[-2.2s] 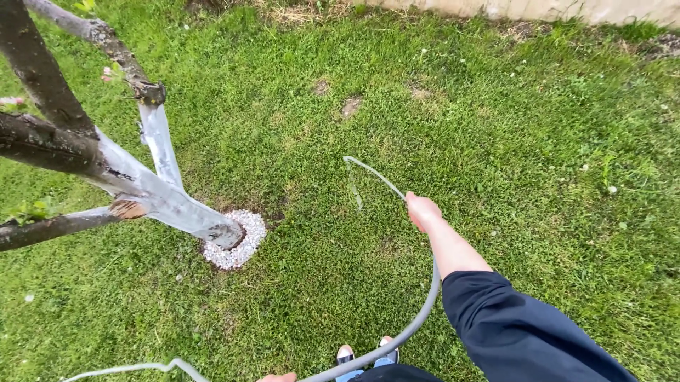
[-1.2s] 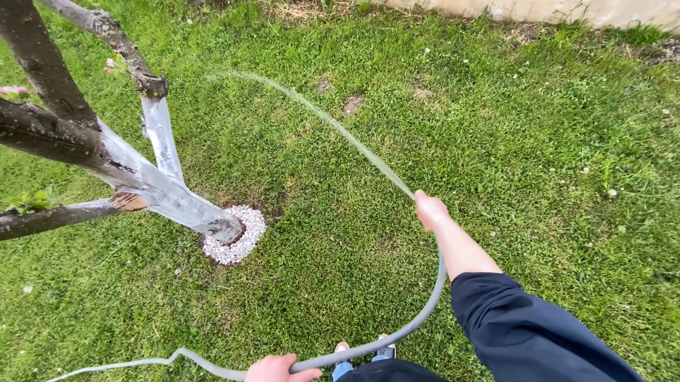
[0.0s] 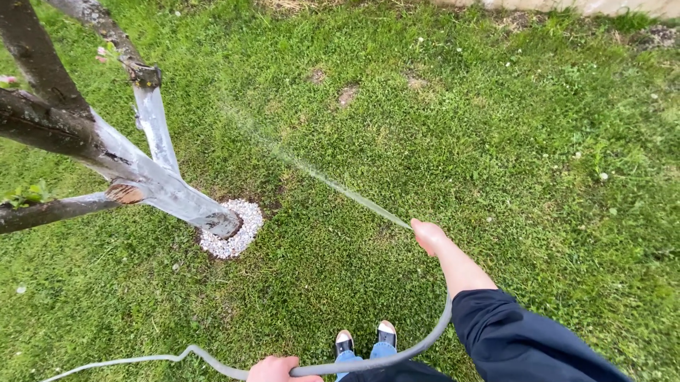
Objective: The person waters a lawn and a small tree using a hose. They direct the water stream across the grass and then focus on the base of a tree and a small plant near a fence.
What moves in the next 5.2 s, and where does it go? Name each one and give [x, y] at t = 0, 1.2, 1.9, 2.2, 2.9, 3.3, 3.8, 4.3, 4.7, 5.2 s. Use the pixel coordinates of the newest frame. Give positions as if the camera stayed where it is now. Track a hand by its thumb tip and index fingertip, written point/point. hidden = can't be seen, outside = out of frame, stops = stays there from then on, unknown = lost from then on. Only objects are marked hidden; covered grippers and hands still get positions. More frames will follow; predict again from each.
grey garden hose: [409, 352] [447, 331] [418, 338] [420, 331] [437, 345] [428, 347] [411, 351] [416, 362] [441, 361] [459, 375]
left hand: [323, 374]/outside [356, 352]/[323, 354] [328, 357]/[295, 358] [326, 351]/[293, 352] [333, 342]/[301, 340] [325, 349]/[295, 347] [314, 358]/[282, 357] [317, 360]/[286, 358] [343, 351]/[309, 345] [360, 357]/[327, 350]
right hand: [447, 230]/[439, 227] [478, 220]/[479, 225] [426, 217]/[431, 230] [463, 228]/[454, 222] [506, 250]/[493, 261] [487, 241]/[477, 255] [442, 229]/[437, 246] [442, 244]/[438, 261] [497, 248]/[488, 263] [541, 277]/[525, 288]

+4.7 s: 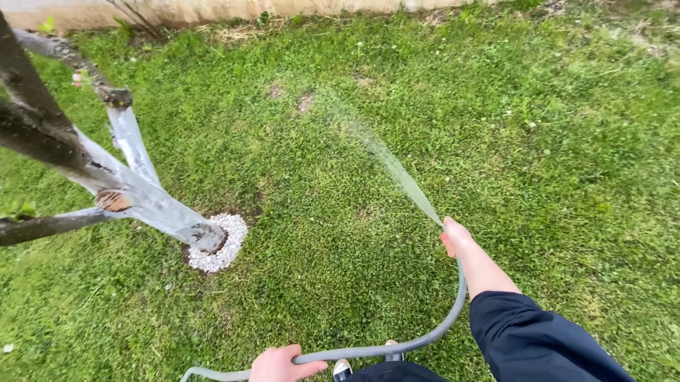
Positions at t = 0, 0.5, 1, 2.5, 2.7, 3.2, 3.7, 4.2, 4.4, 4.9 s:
grey garden hose: [423, 341] [443, 348] [404, 348] [366, 332] [375, 327] [403, 331] [403, 334] [400, 338] [396, 335] [399, 324]
left hand: [325, 363]/[291, 369] [344, 363]/[310, 368] [306, 378]/outside outside [285, 380]/outside [306, 362]/[271, 370] [302, 349]/[267, 354] [293, 337]/[257, 338] [290, 336]/[255, 341] [297, 343]/[261, 350]
right hand: [447, 219]/[444, 235] [491, 232]/[482, 247] [449, 225]/[441, 241] [383, 197]/[379, 216] [395, 196]/[391, 213] [444, 204]/[438, 220] [464, 217]/[455, 231] [482, 237]/[469, 249] [476, 234]/[462, 246] [450, 212]/[442, 227]

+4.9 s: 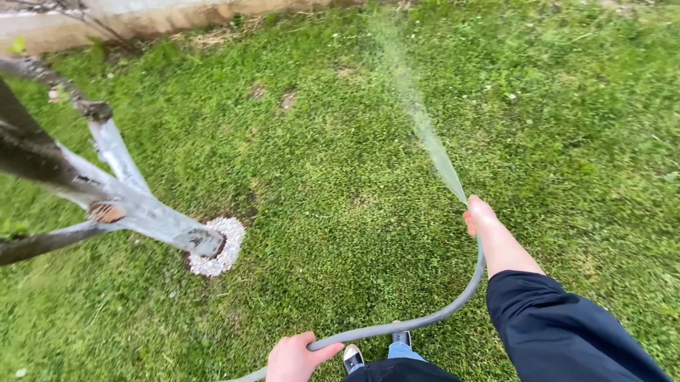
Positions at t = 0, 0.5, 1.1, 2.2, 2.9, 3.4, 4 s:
grey garden hose: [437, 316] [440, 317] [442, 322] [447, 337] [383, 345] [383, 359] [399, 350]
left hand: [340, 345]/[305, 356] [353, 362]/[321, 380] [357, 363]/[328, 381] [345, 347]/[311, 354] outside outside [304, 377]/outside
right hand: [472, 199]/[466, 215] [442, 197]/[440, 214] [435, 203]/[437, 221] [492, 231]/[483, 245] [387, 232]/[391, 243] [377, 245]/[379, 258] [426, 230]/[427, 240]

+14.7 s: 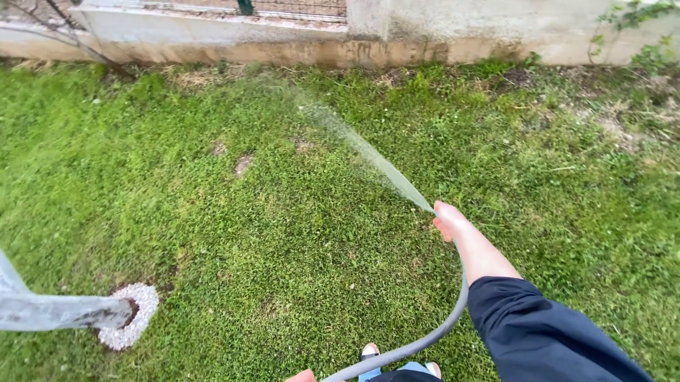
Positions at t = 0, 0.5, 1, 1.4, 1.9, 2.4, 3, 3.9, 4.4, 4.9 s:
grey garden hose: [428, 340] [439, 329] [443, 258] [499, 213] [544, 188] [603, 155] [622, 117] [640, 91] [587, 117] [579, 116]
right hand: [436, 211]/[435, 220] [470, 206]/[466, 219] [491, 173]/[487, 166] [539, 148]/[535, 149] [601, 156]/[593, 156] [652, 142]/[640, 142] [657, 100]/[649, 94] [669, 74]/[661, 74] [610, 101]/[610, 102] [604, 99]/[600, 102]

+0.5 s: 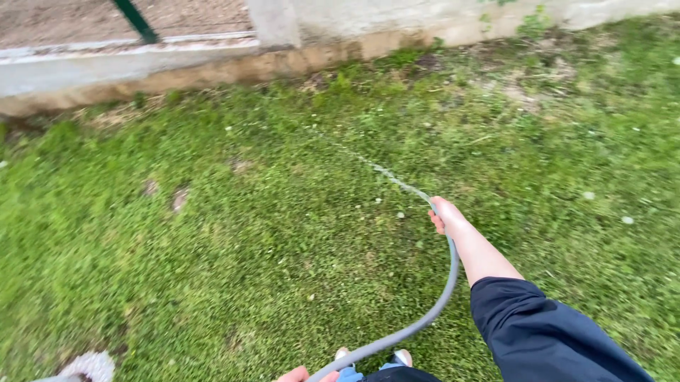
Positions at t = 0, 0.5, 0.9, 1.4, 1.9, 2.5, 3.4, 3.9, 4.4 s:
grey garden hose: [418, 326] [410, 256] [451, 205] [489, 174] [538, 135] [550, 96] [563, 69] [523, 99] [516, 99]
right hand: [429, 200]/[427, 213] [441, 166]/[437, 160] [479, 136]/[477, 137] [536, 135]/[530, 136] [578, 116]/[567, 117] [578, 76]/[570, 72] [587, 50]/[580, 51] [541, 81]/[541, 82] [536, 80]/[533, 83]

